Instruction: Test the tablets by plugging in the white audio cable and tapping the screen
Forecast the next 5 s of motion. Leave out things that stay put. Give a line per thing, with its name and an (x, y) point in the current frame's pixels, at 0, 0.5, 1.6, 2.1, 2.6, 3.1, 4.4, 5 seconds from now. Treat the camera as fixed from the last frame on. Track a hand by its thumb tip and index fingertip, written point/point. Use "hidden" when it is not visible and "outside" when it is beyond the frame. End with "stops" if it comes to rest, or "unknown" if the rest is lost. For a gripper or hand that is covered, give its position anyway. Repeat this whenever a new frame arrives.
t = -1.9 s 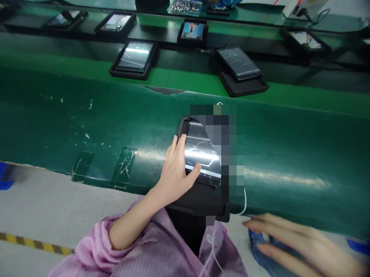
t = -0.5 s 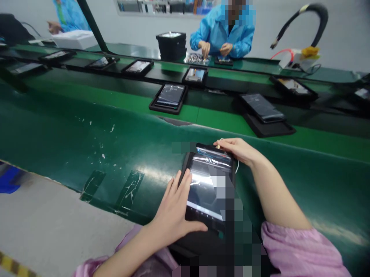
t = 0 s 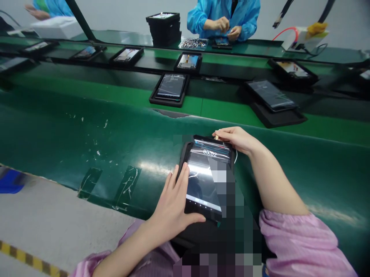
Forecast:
black tablet: (208, 178) (207, 185) (271, 76) (271, 90) stops
black tablet tray: (203, 200) (202, 205) (270, 91) (271, 105) stops
black tablet: (171, 86) (171, 86) (171, 86) (226, 77) (224, 124) (170, 203) hidden hidden
black tablet tray: (169, 90) (169, 90) (169, 90) (214, 88) (208, 132) (176, 207) (181, 186) (181, 186)
white audio cable: (236, 158) (235, 165) (267, 193) (265, 190) (264, 198) (228, 211) (293, 187) hidden
left hand: (202, 216)/(187, 163) (198, 215)/(187, 165) (224, 113)/(223, 101) (202, 108)/(200, 105) (193, 150)/(190, 151) (178, 232)/(172, 212) (142, 182)/(168, 172) (141, 194)/(159, 181)
right hand: (212, 133)/(215, 138) (235, 110)/(230, 121) (315, 135)/(297, 140) (313, 135)/(295, 140) (308, 134)/(290, 141) (207, 148)/(206, 155) (309, 190)/(280, 176) unknown

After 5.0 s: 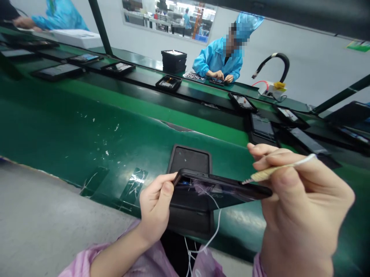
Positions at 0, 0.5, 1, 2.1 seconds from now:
black tablet: (217, 192) (212, 184) (208, 183) (195, 169)
white audio cable: (286, 166) (275, 167) hidden (216, 214)
left hand: (169, 183)/(176, 178) (167, 184)/(176, 176) (165, 186)/(173, 181) (179, 171)/(171, 152)
right hand: (271, 168)/(269, 163) (241, 171)/(243, 173) unknown

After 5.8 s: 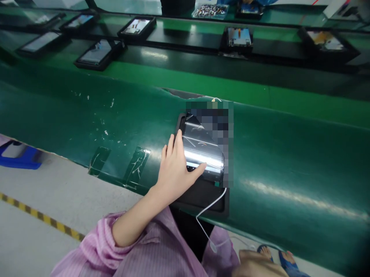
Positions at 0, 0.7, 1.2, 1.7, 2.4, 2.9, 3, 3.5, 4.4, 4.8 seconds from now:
black tablet: (205, 146) (199, 148) (198, 146) (203, 135) (205, 137) (202, 138) (202, 138) (195, 150) (287, 22) (338, 1)
black tablet tray: (201, 163) (201, 163) (201, 163) (201, 163) (201, 163) (201, 163) (201, 163) (194, 172) (275, 51) outside
black tablet: (97, 52) (97, 52) (97, 52) (97, 52) (97, 52) (97, 52) (97, 52) (97, 52) (97, 52) (161, 42)
black tablet tray: (96, 55) (96, 55) (96, 55) (96, 55) (96, 55) (96, 55) (96, 55) (96, 55) (96, 55) (160, 48)
white audio cable: hidden hidden (230, 195) (230, 143) (232, 139) (232, 139) (232, 139) (275, 143) (291, 178) (292, 176)
left hand: (204, 162)/(182, 130) (199, 163)/(182, 131) (205, 177)/(185, 131) (202, 176)/(187, 134) (203, 179)/(202, 150) (203, 180)/(202, 152) (203, 181)/(202, 152) (199, 209)/(194, 153) (239, 97)/(233, 72) (164, 80)/(162, 77)

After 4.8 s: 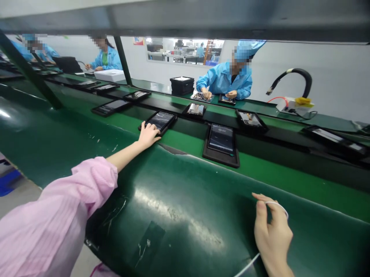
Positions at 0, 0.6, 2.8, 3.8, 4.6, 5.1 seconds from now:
black tablet: (160, 121) (166, 125) (178, 200) (179, 215) (165, 239) (163, 244)
black tablet tray: (158, 124) (164, 129) (167, 219) stops
white audio cable: (254, 259) (253, 269) (211, 264) (199, 265) hidden outside
left hand: (161, 137)/(160, 134) (165, 137)/(168, 135) unknown
right hand: (259, 203)/(254, 202) (261, 205)/(255, 202) (213, 177)/(210, 180) (220, 177)/(218, 185) (188, 204)/(191, 212) (182, 216)/(181, 237)

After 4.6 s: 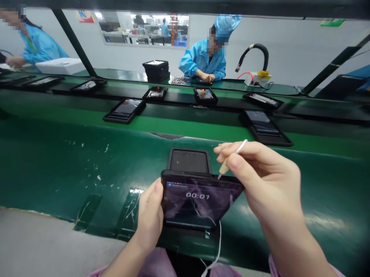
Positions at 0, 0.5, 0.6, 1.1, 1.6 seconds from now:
white audio cable: (220, 235) (214, 242) (215, 241) (221, 252) outside
left hand: (160, 179)/(177, 175) (157, 187)/(180, 183) (157, 188)/(179, 185) unknown
right hand: (227, 154)/(228, 161) (221, 166)/(226, 179) (214, 170)/(225, 184) (215, 168)/(229, 180) (214, 156)/(223, 169)

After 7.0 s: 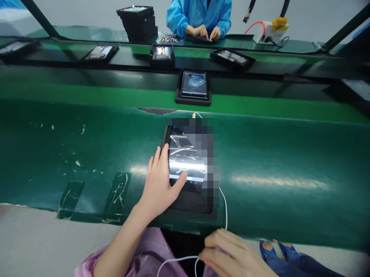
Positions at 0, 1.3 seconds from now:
left hand: (184, 170)/(169, 144) (181, 178)/(173, 153)

